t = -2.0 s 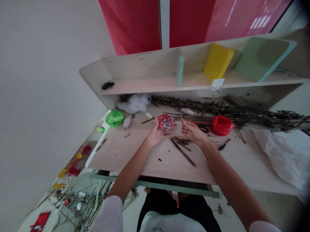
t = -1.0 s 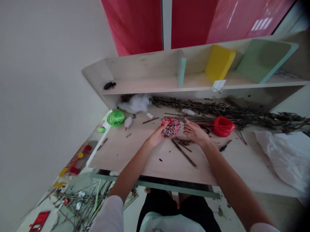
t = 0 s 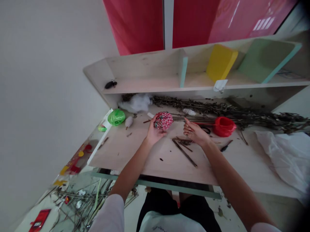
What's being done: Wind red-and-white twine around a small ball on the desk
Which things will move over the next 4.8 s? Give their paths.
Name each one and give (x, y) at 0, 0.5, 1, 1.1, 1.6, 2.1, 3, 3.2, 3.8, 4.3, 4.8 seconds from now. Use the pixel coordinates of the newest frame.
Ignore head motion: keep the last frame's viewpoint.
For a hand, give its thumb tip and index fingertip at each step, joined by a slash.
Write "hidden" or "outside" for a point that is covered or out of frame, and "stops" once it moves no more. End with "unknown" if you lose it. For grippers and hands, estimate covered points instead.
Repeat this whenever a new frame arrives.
left hand: (156, 116)/(163, 115) (155, 115)/(165, 117) (157, 116)/(162, 116) (156, 116)/(161, 116) (157, 117)/(161, 115) (156, 116)/(164, 116) (155, 116)/(166, 117) (156, 117)/(168, 118) (154, 115)/(167, 117) (155, 115)/(169, 118) (156, 116)/(170, 118)
right hand: (186, 121)/(187, 124) (189, 120)/(189, 122) (192, 118)/(190, 120) (192, 118)/(190, 120) (192, 118)/(192, 119) (191, 119)/(190, 119) (189, 120)/(189, 119) (189, 120)/(188, 119) (189, 119)/(188, 119) (189, 120)/(188, 120) (184, 122)/(183, 122)

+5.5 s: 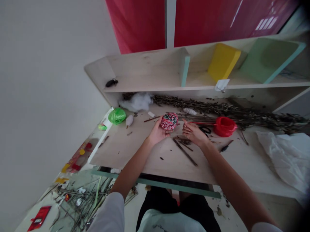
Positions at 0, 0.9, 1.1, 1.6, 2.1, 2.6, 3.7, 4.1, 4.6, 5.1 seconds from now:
left hand: (162, 117)/(174, 121) (165, 120)/(175, 123) (168, 122)/(174, 123) (163, 118)/(171, 119) (162, 118)/(173, 120) (162, 118)/(173, 122) (166, 119)/(172, 123) (173, 123)/(171, 121) (170, 121)/(176, 124) (168, 122)/(173, 121)

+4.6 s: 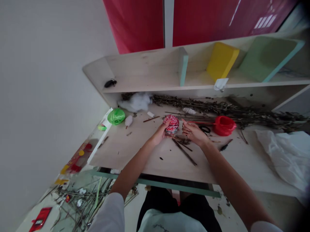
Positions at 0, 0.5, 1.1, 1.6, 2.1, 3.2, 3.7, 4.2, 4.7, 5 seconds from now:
left hand: (169, 121)/(175, 123) (168, 122)/(173, 121) (167, 121)/(171, 119) (163, 118)/(166, 116) (161, 118)/(165, 116) unknown

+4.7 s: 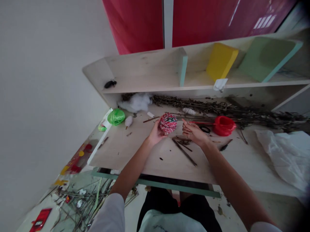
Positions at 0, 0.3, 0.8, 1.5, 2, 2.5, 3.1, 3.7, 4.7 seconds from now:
left hand: (161, 117)/(170, 118) (160, 117)/(172, 119) (163, 118)/(168, 116) (159, 117)/(170, 119) (156, 117)/(170, 119) stops

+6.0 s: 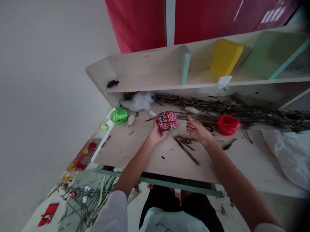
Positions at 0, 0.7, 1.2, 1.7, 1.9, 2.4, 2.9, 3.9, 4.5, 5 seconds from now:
left hand: (157, 115)/(170, 119) (159, 115)/(173, 118) (161, 117)/(173, 120) (159, 116)/(173, 119) (158, 115)/(172, 118) (160, 116)/(173, 119) (158, 115)/(174, 119) (163, 117)/(172, 118) stops

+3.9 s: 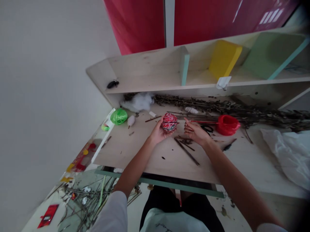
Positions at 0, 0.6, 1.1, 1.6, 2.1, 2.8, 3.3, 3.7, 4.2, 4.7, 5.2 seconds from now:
red-and-white twine ball: (170, 122) (170, 124) (170, 124) (170, 123) (169, 122) (167, 121) (167, 121) (161, 119) (163, 119) (166, 120) (161, 119)
left hand: (163, 118)/(172, 119) (164, 118)/(173, 119) (165, 119)/(173, 120) (165, 119)/(173, 119) (161, 117)/(173, 119) (159, 117)/(171, 118) (158, 116)/(172, 117) (152, 116)/(169, 116) (153, 116)/(168, 116) (157, 115)/(171, 118) (153, 115)/(167, 116)
right hand: (186, 121)/(184, 122) (185, 122)/(185, 124) (185, 121)/(184, 123) (185, 121)/(186, 124) (187, 121)/(185, 121) (184, 122)/(184, 123) (185, 122)/(185, 124) (184, 121)/(185, 127) (196, 113)/(195, 124) stops

